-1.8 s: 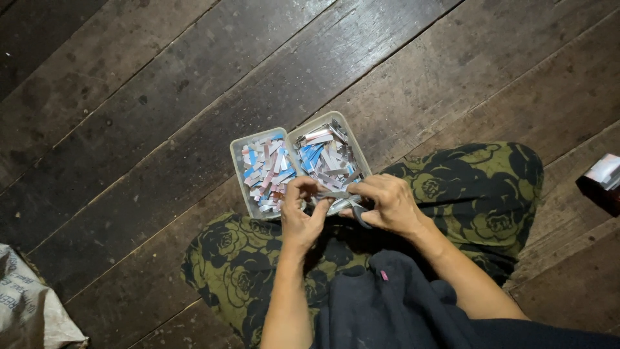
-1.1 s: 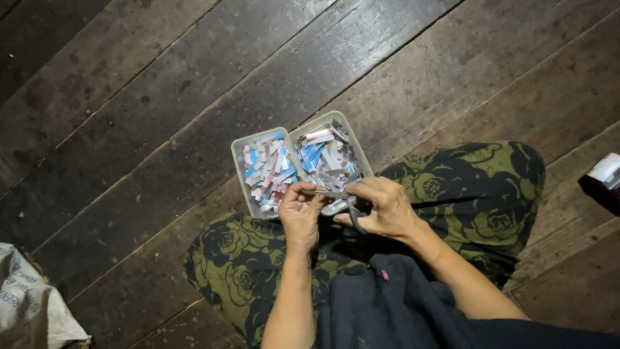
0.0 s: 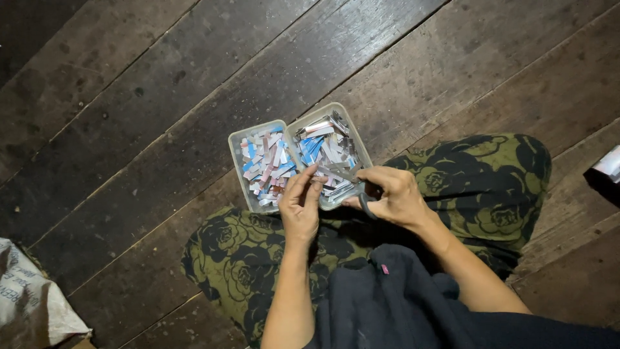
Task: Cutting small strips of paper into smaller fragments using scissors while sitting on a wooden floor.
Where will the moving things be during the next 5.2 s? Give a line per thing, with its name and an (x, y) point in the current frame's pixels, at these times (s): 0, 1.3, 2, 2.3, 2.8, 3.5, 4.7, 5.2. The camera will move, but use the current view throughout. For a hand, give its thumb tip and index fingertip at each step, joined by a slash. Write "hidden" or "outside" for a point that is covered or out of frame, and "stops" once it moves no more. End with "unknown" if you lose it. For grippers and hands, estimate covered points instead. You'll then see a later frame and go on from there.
grey-handled scissors: (355, 183) (349, 191) (354, 191) (349, 194) (349, 195) (365, 184) (361, 180) (357, 180)
small pale paper strip: (319, 174) (323, 189) (327, 189) (319, 194) (319, 195) hidden hidden hidden
left hand: (321, 181)/(317, 165) (330, 194)/(314, 177) (330, 191)/(311, 171) (331, 196)/(317, 173) (331, 198)/(320, 178) (306, 165)/(313, 163) (323, 181)/(317, 168) (322, 177)/(317, 161)
right hand: (350, 200)/(358, 179) (343, 205)/(351, 185) (348, 205)/(355, 183) (346, 208)/(351, 186) (347, 209)/(350, 188) (354, 189)/(367, 169) (352, 190)/(361, 171) (349, 193)/(360, 172)

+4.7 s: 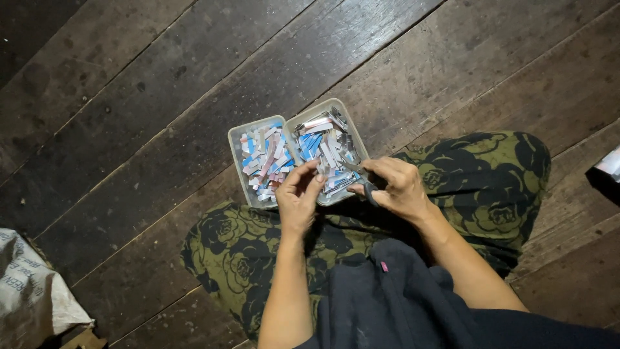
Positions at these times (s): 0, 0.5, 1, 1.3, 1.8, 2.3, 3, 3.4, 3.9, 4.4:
grey-handled scissors: (362, 176) (359, 176) (351, 184) (352, 185) (351, 185) (358, 183) (354, 189) stops
white paper strip: (321, 167) (320, 165) (327, 177) (328, 177) (328, 178) (333, 178) (327, 186) (326, 187) (325, 186) (316, 180)
left hand: (324, 178)/(319, 165) (323, 173)/(319, 157) (336, 182)/(324, 167) (339, 184)/(325, 168) (340, 184)/(324, 170) (339, 182)/(330, 175) (334, 191)/(326, 170) (334, 192)/(328, 171) (334, 189)/(327, 170) (319, 183)/(310, 175)
right hand: (353, 186)/(363, 168) (350, 190)/(362, 169) (344, 198)/(353, 177) (342, 201)/(352, 178) (344, 199)/(352, 180) (354, 195)/(358, 176) (351, 206)/(357, 182) (350, 208)/(356, 185) (348, 209)/(355, 188) (345, 205)/(354, 184)

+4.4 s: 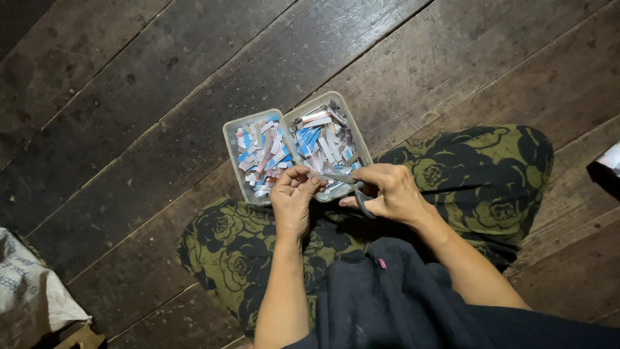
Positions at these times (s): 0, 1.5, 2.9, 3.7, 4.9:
white paper strip: (314, 175) (313, 175) (325, 185) (326, 183) (320, 185)
left hand: (317, 179)/(307, 171) (316, 175)/(306, 170) (332, 189)/(319, 172) stops

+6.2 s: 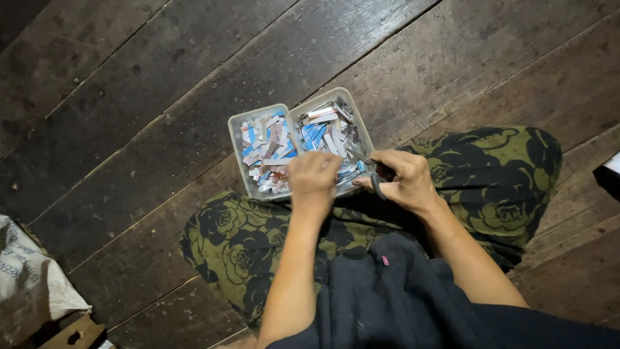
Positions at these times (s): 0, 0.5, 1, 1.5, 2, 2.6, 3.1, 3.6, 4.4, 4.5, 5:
grey-handled scissors: (369, 169) (368, 172) (359, 177) stops
small greyish paper strip: hidden (341, 158) (333, 170) (337, 177) (336, 176) (338, 174) (330, 176) (327, 176) (326, 177) (326, 177) (323, 169)
left hand: (334, 162)/(342, 162) (335, 172)/(343, 155) (337, 178)/(334, 163) (345, 180)/(341, 170) (344, 181)/(340, 170) (344, 178)/(339, 170) (336, 178)/(327, 156) (337, 177)/(327, 163) (336, 177)/(325, 166) (335, 177)/(324, 166) (328, 173)/(318, 168)
right hand: (359, 181)/(372, 160) (357, 183)/(371, 161) (348, 191)/(361, 171) (347, 192)/(358, 171) (350, 191)/(358, 172) (354, 193)/(359, 175) (350, 196)/(362, 174) (348, 198)/(360, 175) (348, 199)/(360, 176) (348, 197)/(360, 176) (348, 191)/(360, 172)

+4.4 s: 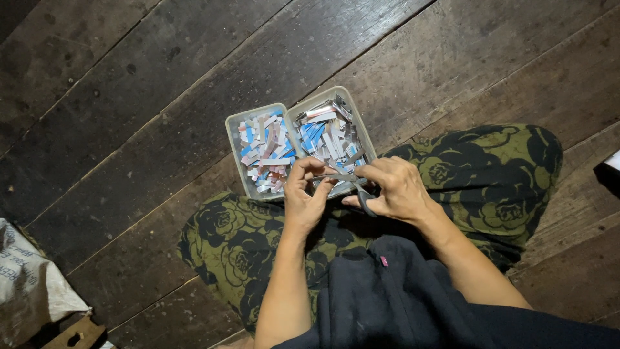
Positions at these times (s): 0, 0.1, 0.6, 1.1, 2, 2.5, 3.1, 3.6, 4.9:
small greyish paper strip: (324, 177) (324, 177) (321, 170) (323, 163) (329, 178) stops

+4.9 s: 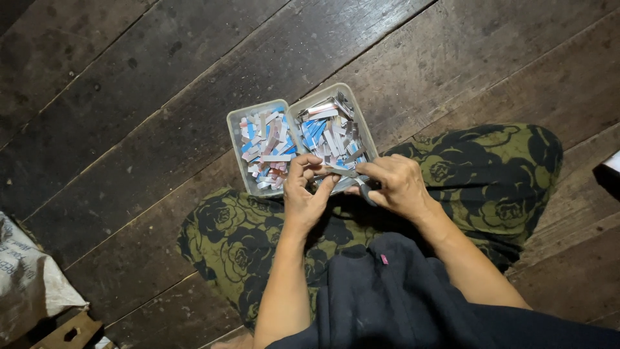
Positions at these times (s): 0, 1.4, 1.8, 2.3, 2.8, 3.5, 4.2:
grey-handled scissors: (356, 177) (365, 180) (361, 192) (360, 197) (361, 196) (367, 198) (361, 201)
small pale paper strip: hidden (337, 182) (340, 189) (341, 194) (343, 193) (338, 190) (337, 196)
left hand: (337, 176)/(320, 164) (339, 192)/(337, 176) (343, 195)/(340, 182) (342, 198)/(343, 190) (344, 197)/(345, 189) (339, 193)/(330, 174) (342, 201)/(331, 181)
right hand: (355, 193)/(357, 170) (359, 200)/(368, 175) (353, 213)/(363, 186) (354, 215)/(363, 188) (353, 214)/(362, 190) (357, 218)/(365, 191) (356, 218)/(365, 194)

